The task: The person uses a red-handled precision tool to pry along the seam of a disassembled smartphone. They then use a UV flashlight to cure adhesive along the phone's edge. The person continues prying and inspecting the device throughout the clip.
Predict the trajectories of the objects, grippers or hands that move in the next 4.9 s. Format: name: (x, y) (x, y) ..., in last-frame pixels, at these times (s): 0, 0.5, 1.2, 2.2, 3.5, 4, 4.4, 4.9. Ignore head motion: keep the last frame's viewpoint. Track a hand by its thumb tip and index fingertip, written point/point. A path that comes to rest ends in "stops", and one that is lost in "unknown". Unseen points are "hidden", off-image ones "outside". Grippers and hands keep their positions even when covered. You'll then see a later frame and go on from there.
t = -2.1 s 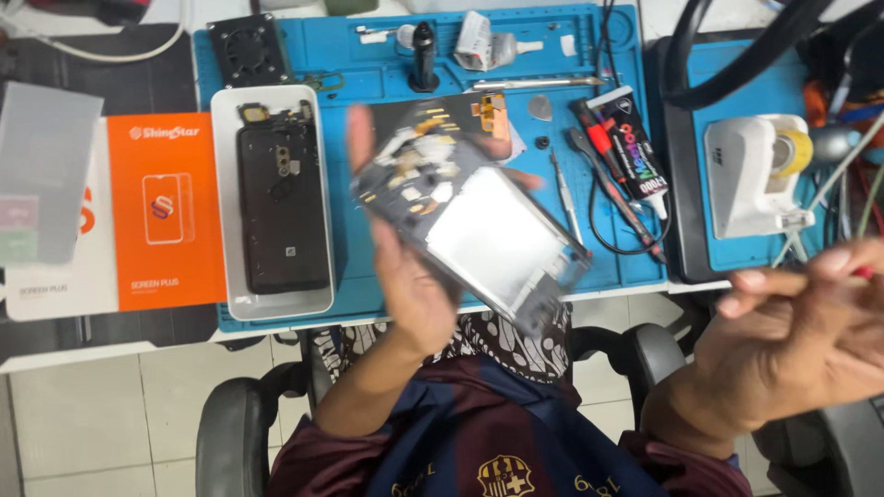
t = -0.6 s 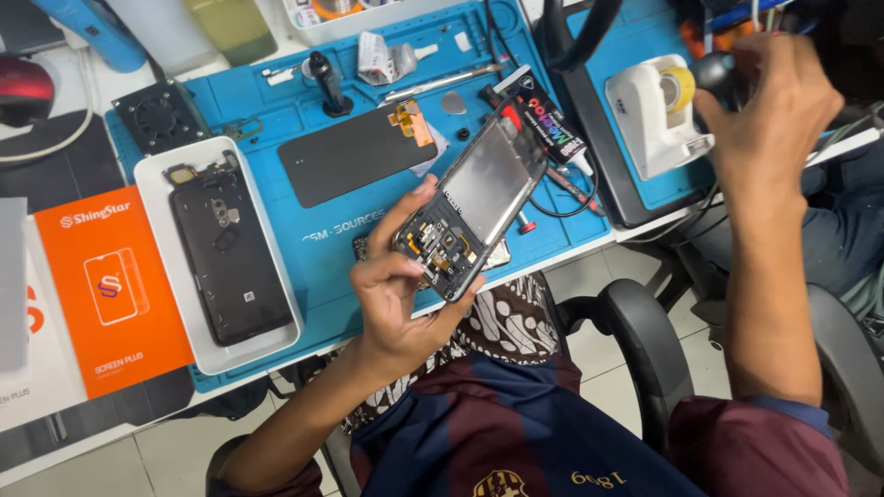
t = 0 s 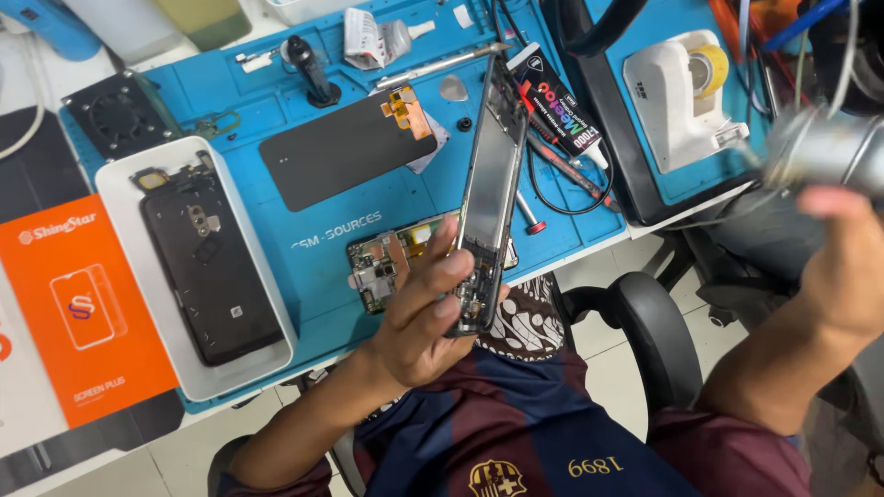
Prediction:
disassembled smartphone frame: (486, 200) (557, 173) (545, 165) (547, 160) (531, 174) (531, 174) stops
silver UV flashlight: (826, 149) (666, 206) (633, 191) (624, 187) (622, 157) (602, 172) stops
red-handled precision needle tool: hidden (754, 183) (723, 158) (706, 153) (702, 109) (693, 126) stops
left hand: (504, 308)/(458, 300) (559, 293)/(545, 298) (545, 296)/(544, 291) (555, 277)/(552, 284) (536, 306)/(538, 288) (540, 302)/(536, 287) (533, 303)/(535, 288) (528, 300)/(532, 285)
right hand: (741, 204)/(822, 175) (675, 238)/(734, 195) (640, 226)/(702, 179) (630, 230)/(678, 164) (652, 200)/(678, 119) (627, 216)/(676, 140) (624, 220)/(672, 147) (624, 212)/(677, 151)

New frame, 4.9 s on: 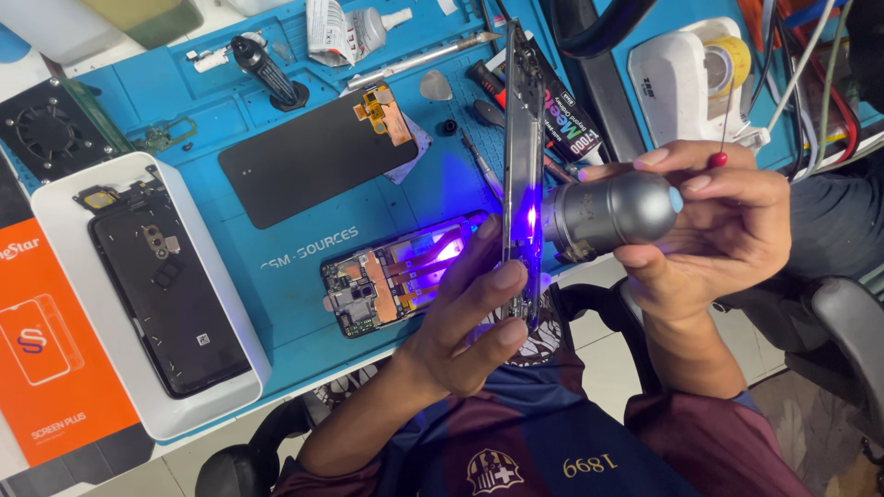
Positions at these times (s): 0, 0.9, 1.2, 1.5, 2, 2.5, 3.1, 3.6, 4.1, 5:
disassembled smartphone frame: (522, 186) (517, 189) (517, 187) (514, 189) (515, 188) (518, 186) (511, 192) (457, 268) (529, 373) (475, 311)
silver UV flashlight: (612, 215) (607, 225) (608, 227) (606, 229) (610, 225) (609, 226) (614, 220) hidden hidden outside
red-handled precision needle tool: (718, 159) (720, 179) (724, 184) (721, 186) (724, 179) (719, 183) (720, 173) hidden hidden hidden
left hand: (522, 331)/(527, 324) (516, 327)/(526, 320) (518, 329)/(526, 325) (519, 325)/(520, 327) (515, 330)/(523, 326) (518, 332)/(525, 326) (524, 323)/(512, 332) (444, 370)/(319, 284) (450, 424)/(345, 438) (455, 384)/(397, 381)
right hand: (633, 251)/(697, 177) (625, 266)/(695, 198) (625, 267)/(694, 199) (626, 268)/(695, 201) (626, 267)/(700, 201) (625, 266)/(694, 201) (649, 256)/(711, 186) (693, 34)/outside (685, 19)/outside (782, 135)/(749, 126)

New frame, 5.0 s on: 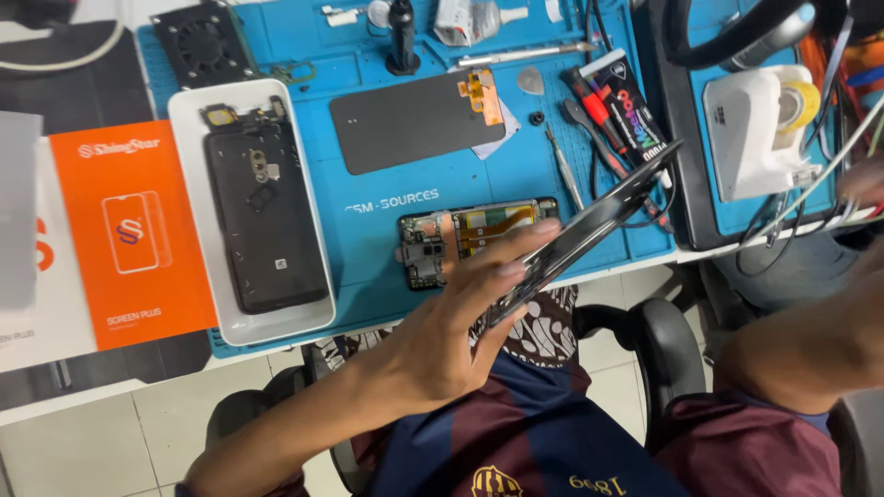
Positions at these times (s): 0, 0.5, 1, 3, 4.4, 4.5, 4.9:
disassembled smartphone frame: (577, 237) (443, 195) (435, 191) (441, 197) (669, 130) (667, 127) (656, 130)
red-handled precision needle tool: hidden hidden hidden hidden (687, 189) (686, 186) (671, 204)
left hand: (526, 321)/(521, 271) (442, 278)/(364, 268) (439, 275)/(362, 252) (442, 277)/(371, 256) (542, 307)/(559, 254) (534, 294)/(560, 246) (556, 264)/(542, 223)

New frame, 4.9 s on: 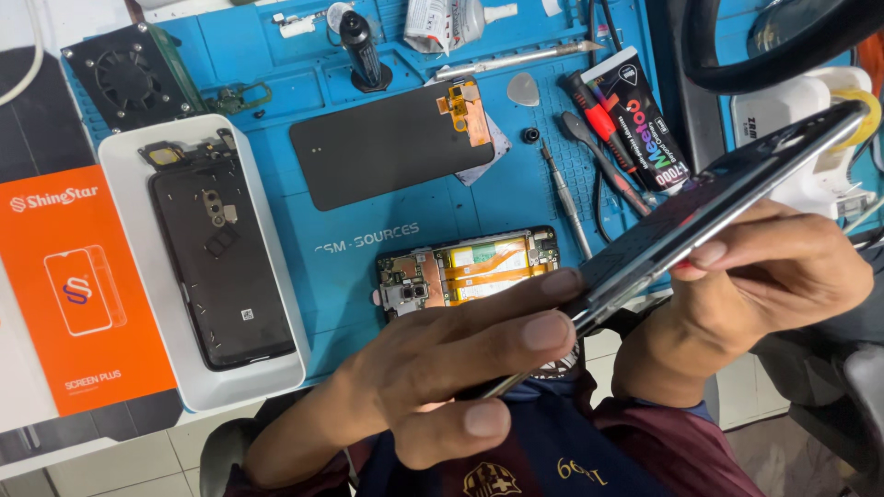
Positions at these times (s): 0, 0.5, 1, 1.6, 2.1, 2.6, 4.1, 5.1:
disassembled smartphone frame: (663, 242) (657, 236) (644, 225) (642, 227) (640, 228) (642, 228) stops
red-handled precision needle tool: (682, 268) (659, 287) (641, 282) (637, 285) (636, 287) (640, 284) stops
left hand: (527, 374)/(492, 399) (471, 380)/(508, 357) (507, 353)/(455, 369) (510, 349)/(459, 371) (508, 344)/(459, 371) (515, 346)/(468, 368) (509, 357)/(464, 372) (461, 359)/(501, 324)
right hand: (683, 235)/(721, 233) (652, 272)/(683, 258) (637, 271)/(673, 258) (631, 273)/(669, 261) (633, 275)/(669, 262) (641, 263)/(676, 258) (647, 277)/(680, 261) (642, 294)/(672, 268)

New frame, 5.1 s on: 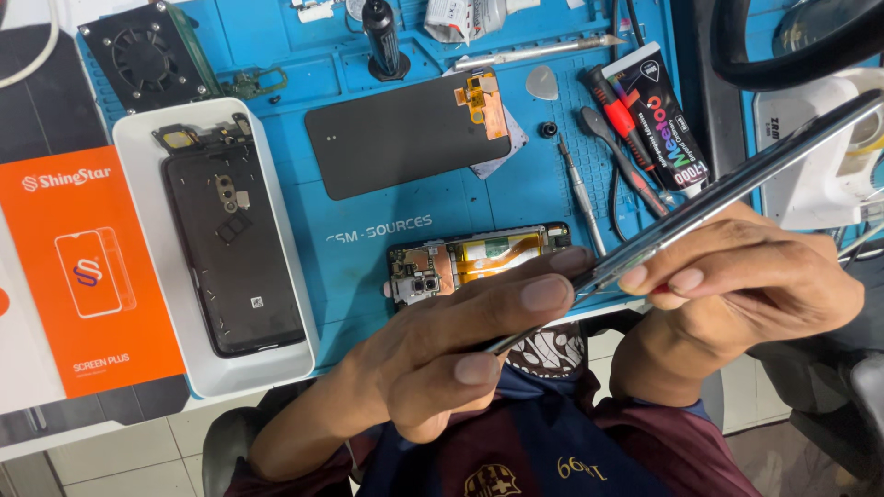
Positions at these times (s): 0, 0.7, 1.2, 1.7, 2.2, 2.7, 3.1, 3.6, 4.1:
disassembled smartphone frame: (677, 225) (682, 244) (639, 244) (646, 247) (650, 241) stops
red-handled precision needle tool: (663, 290) (781, 303) (767, 344) (709, 316) (696, 303) (688, 298) stops
left hand: (477, 354)/(525, 320) (474, 364)/(540, 301) (524, 343)/(422, 305) (451, 327)/(514, 269) (444, 327)/(523, 278) (509, 349)/(457, 296) (528, 356)/(447, 322) (507, 352)/(456, 298) (479, 340)/(498, 293)
right hand: (660, 296)/(692, 270) (790, 301)/(815, 274) (752, 313)/(814, 305) (697, 315)/(752, 297) (687, 304)/(738, 288) (676, 299)/(727, 280) (680, 295)/(732, 279) (673, 302)/(727, 281) (686, 304)/(734, 279)

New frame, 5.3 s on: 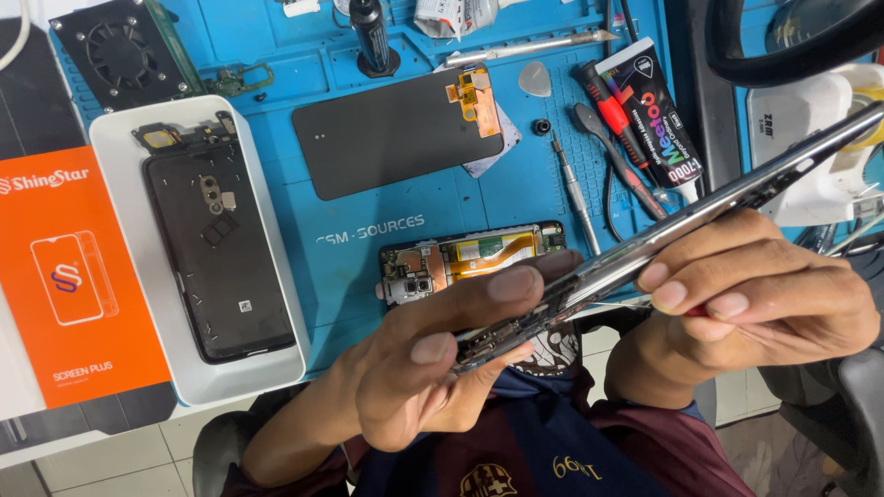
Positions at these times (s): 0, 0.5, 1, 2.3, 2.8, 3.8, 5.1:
disassembled smartphone frame: (660, 242) (646, 246) (646, 245) (646, 247) (645, 246) (650, 245) (698, 296)
red-handled precision needle tool: (695, 311) (693, 320) (690, 321) (690, 323) (690, 325) (701, 320) (743, 328)
left hand: (494, 343)/(505, 283) (524, 354)/(436, 326) (526, 357)/(435, 324) (529, 360)/(433, 328) (527, 361)/(437, 326) (528, 365)/(440, 332) (519, 458)/(496, 469)
right hand: (685, 323)/(724, 292) (681, 328)/(730, 308) (676, 325)/(723, 306) (674, 330)/(723, 309) (670, 331)/(719, 309) (683, 320)/(738, 301) (726, 348)/(751, 314)

